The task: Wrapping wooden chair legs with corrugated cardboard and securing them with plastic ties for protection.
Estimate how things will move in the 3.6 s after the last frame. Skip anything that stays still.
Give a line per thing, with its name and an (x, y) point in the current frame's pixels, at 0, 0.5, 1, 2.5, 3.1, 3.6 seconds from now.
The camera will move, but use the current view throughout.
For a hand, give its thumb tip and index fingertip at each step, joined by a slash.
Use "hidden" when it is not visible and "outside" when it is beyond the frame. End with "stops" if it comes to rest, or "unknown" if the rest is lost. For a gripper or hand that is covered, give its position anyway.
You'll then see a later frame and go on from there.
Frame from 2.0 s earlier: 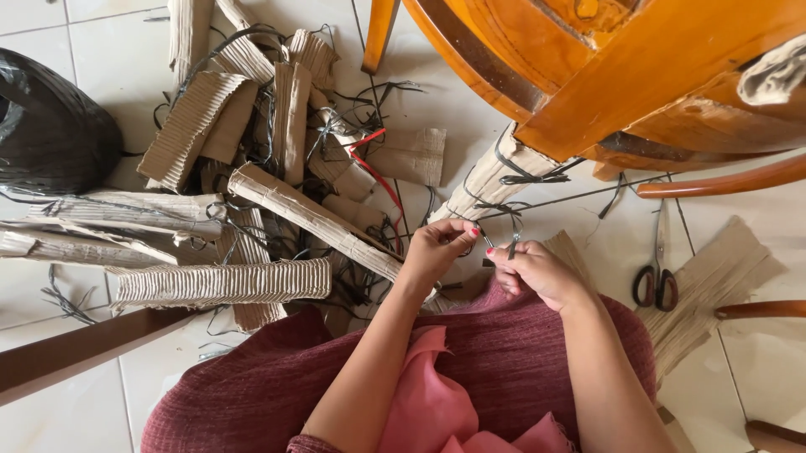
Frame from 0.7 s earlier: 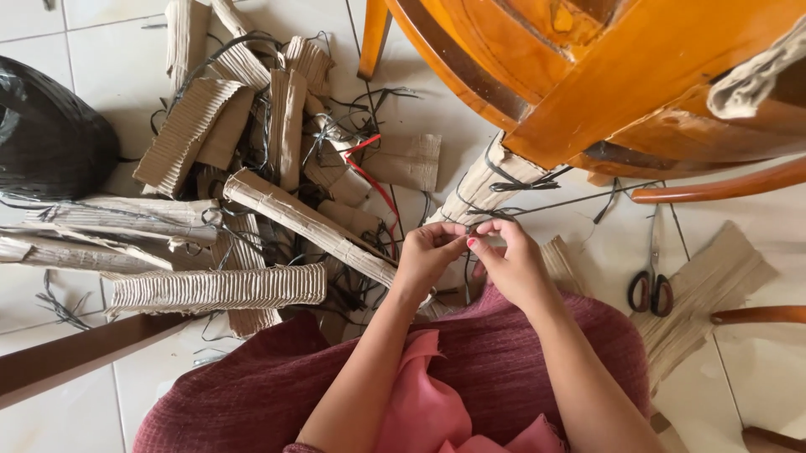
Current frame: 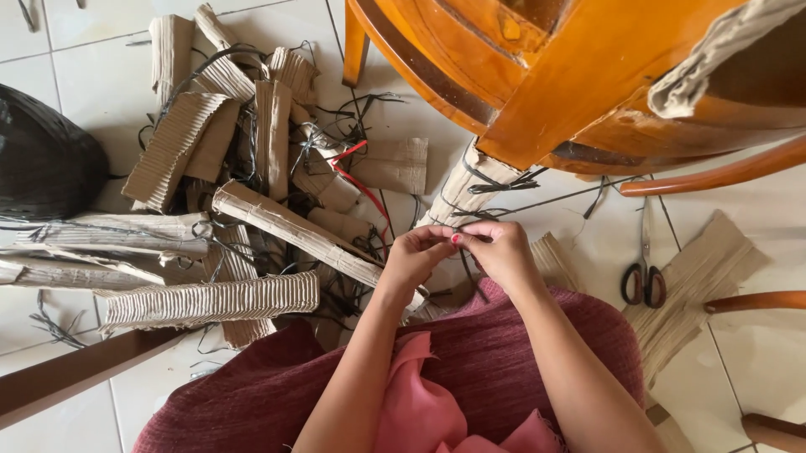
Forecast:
short black plastic tie: (453, 234) (456, 233) (457, 233) (458, 230) (459, 225) (436, 216)
left hand: (454, 246)/(453, 234) (453, 236)/(453, 239) (453, 237)/(454, 241) (443, 230)/(441, 230) (442, 230)/(436, 230) (427, 236)/(427, 209)
right hand: (460, 234)/(461, 231) (456, 240)/(458, 230) (463, 234)/(457, 227) (474, 232)/(468, 227) (503, 206)/(501, 211) (431, 214)/(452, 188)

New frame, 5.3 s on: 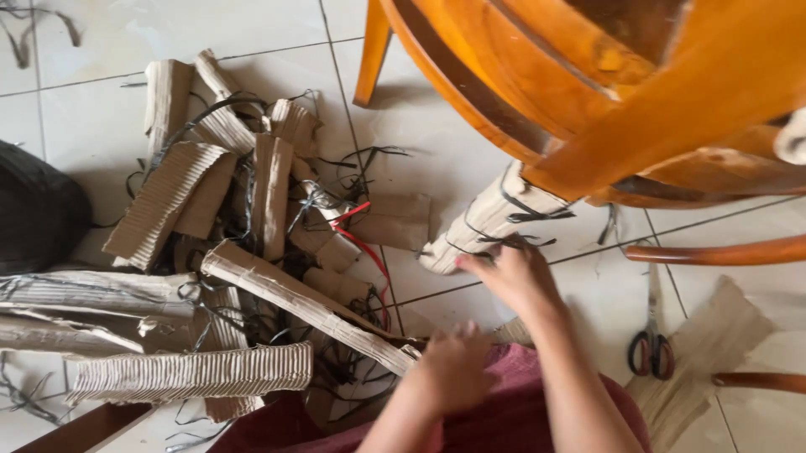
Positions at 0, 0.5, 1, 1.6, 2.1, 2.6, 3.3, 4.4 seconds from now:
red plastic tie: (360, 245) (360, 245) (396, 256) (469, 202) (424, 218) (417, 232) (436, 255) (435, 265)
right hand: (461, 264)/(487, 259) (376, 270)/(370, 256) (405, 285)/(397, 286) (532, 238)/(532, 233) (500, 237)/(494, 234) (482, 239)/(483, 238) (480, 277)/(474, 275) (452, 300)/(446, 312)

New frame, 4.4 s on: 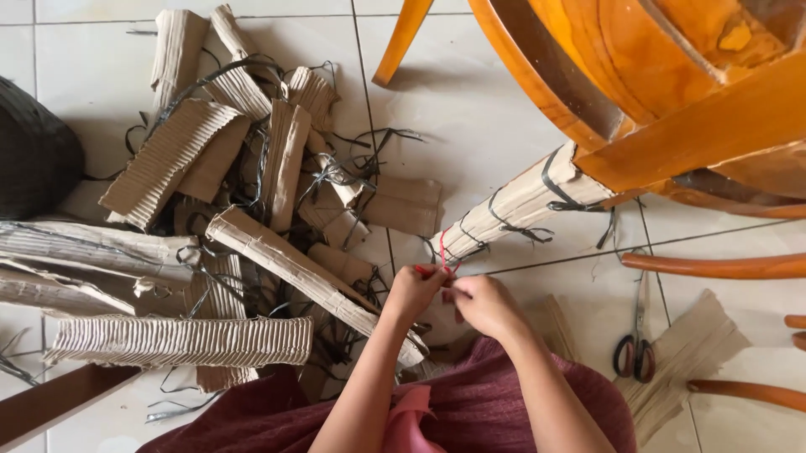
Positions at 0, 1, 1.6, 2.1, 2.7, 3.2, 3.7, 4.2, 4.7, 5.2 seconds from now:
red plastic tie: (443, 260) (443, 260) (448, 266) (452, 250) (455, 252) (449, 244) (449, 247) (453, 252) (451, 261) (450, 259)
left hand: (447, 273)/(449, 277) (442, 276)/(447, 285) (442, 260)/(443, 265) (457, 255)/(459, 265) (456, 266)/(455, 274) (474, 278)/(467, 272) (452, 267)/(453, 266) (456, 274)/(454, 279) (450, 283)/(447, 290) (450, 274)/(443, 270)
right hand: (456, 297)/(449, 308) (453, 258)/(455, 260) (449, 281)/(452, 277) (468, 270)/(465, 264) (466, 260)/(474, 251) (468, 268)/(466, 260) (465, 272)/(465, 257) (462, 280)/(462, 283) (462, 283)/(460, 284) (459, 284)/(455, 286)

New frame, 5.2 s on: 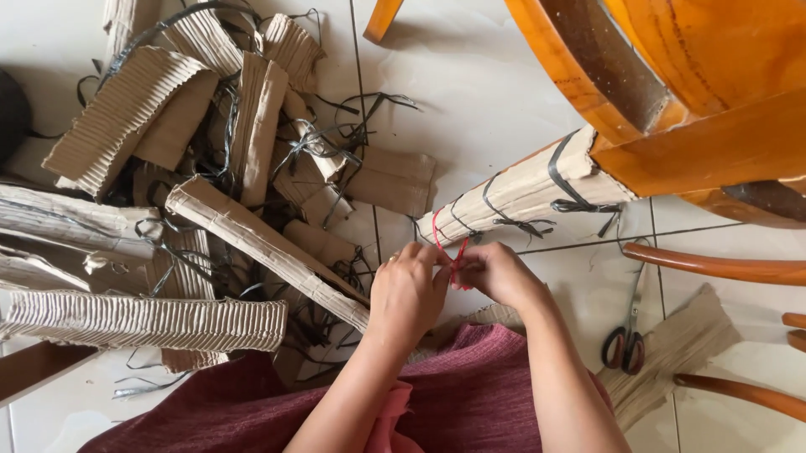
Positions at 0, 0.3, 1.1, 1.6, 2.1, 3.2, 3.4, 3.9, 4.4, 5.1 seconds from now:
red plastic tie: (450, 254) (438, 234) (450, 235) (450, 228) (464, 242) (461, 244) (465, 244) (457, 236) stops
left hand: (448, 271)/(441, 265) (466, 272)/(455, 254) (435, 253)/(443, 264) (470, 263)/(478, 268) (463, 248)/(463, 248) (462, 253)/(463, 248) (462, 250)/(462, 247) (465, 252)/(463, 250) (464, 254)/(464, 253) (463, 251)/(460, 243)
right hand: (457, 280)/(452, 281) (460, 279)/(458, 278) (498, 245)/(492, 257) (493, 258)/(482, 271) (488, 286)/(486, 290) (469, 250)/(474, 252) (468, 254)/(471, 253) (470, 248)/(472, 241) (470, 242)/(478, 241) (469, 248)/(482, 241)

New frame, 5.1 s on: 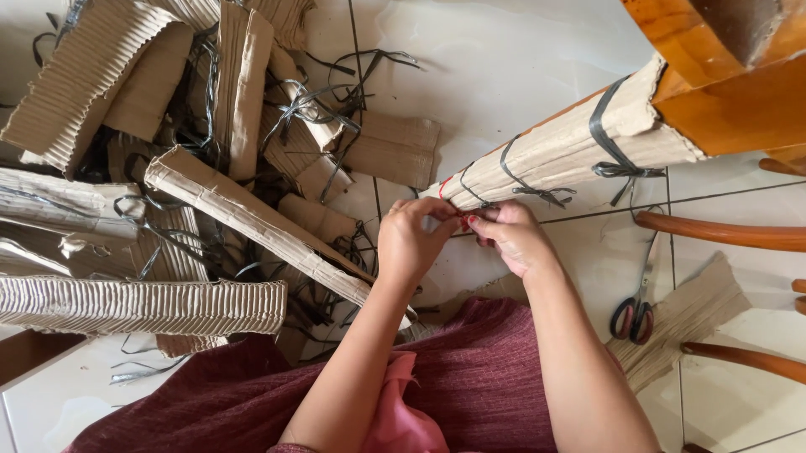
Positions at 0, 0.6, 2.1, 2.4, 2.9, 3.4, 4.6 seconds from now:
round orange wooden chair: (737, 69) (737, 69) (737, 69) (737, 69) (737, 69) (737, 69) outside
red plastic tie: (453, 211) (442, 197) (458, 217) stops
long black plastic tie strands: hidden hidden hidden hidden hidden (321, 269) (556, 224)
left hand: (455, 224)/(452, 216) (453, 221)/(447, 219) (445, 431)/(431, 404) (435, 386)/(424, 352) (438, 391)/(408, 394) (423, 377)/(415, 359) (606, 7)/outside
right hand: (461, 220)/(474, 212) (462, 227)/(468, 217) (390, 263)/(389, 254) (315, 330)/(295, 305) (324, 304)/(283, 239) (344, 281)/(339, 273) (520, 220)/(560, 194)

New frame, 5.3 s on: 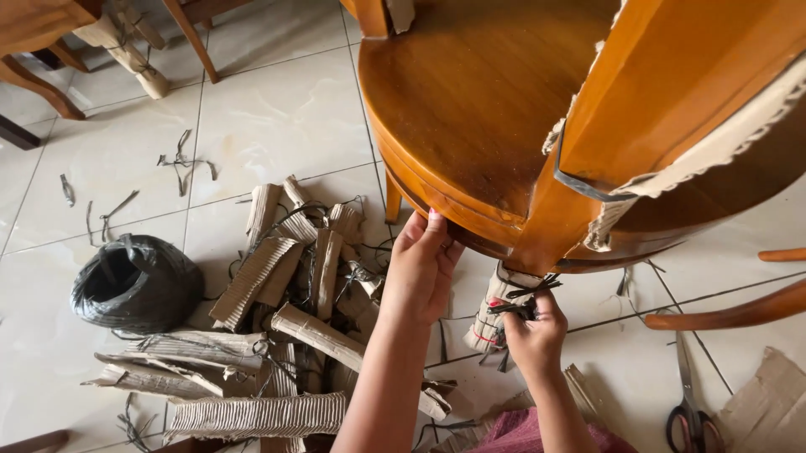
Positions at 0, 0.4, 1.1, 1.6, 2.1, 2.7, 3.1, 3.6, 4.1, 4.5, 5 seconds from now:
round orange wooden chair: (560, 126) (526, 127) (463, 151) (558, 151) (576, 164) (512, 170) (490, 159) (552, 168) stops
long black plastic tie strands: (516, 310) (555, 310) (618, 297) (529, 321) (548, 307) (629, 311) (642, 306) (466, 376) (450, 375) (422, 374) (453, 368)
long rolled cardboard sleeve: (353, 355) (353, 355) (353, 355) (353, 355) (353, 355) (353, 355) (353, 355) (353, 355) (333, 335) (352, 339) (407, 357)
left hand: (435, 213)/(453, 202) (492, 252)/(492, 228) (577, 331)/(538, 253) (412, 265)/(384, 225) (429, 245)/(416, 223) (482, 328)/(459, 314) (497, 347)/(483, 319) outside/(404, 431) (423, 450)/(418, 446) (355, 424)/(350, 371) (411, 382)/(408, 338)
right hand: (508, 310)/(515, 290) (543, 312)/(551, 305) (592, 301)/(613, 282) (526, 290)/(509, 319) (563, 284)/(543, 319) (667, 286)/(630, 292) (698, 280)/(648, 290) (443, 391)/(463, 401) (387, 389)/(410, 365) (399, 398)/(412, 391) (415, 413)/(426, 341)

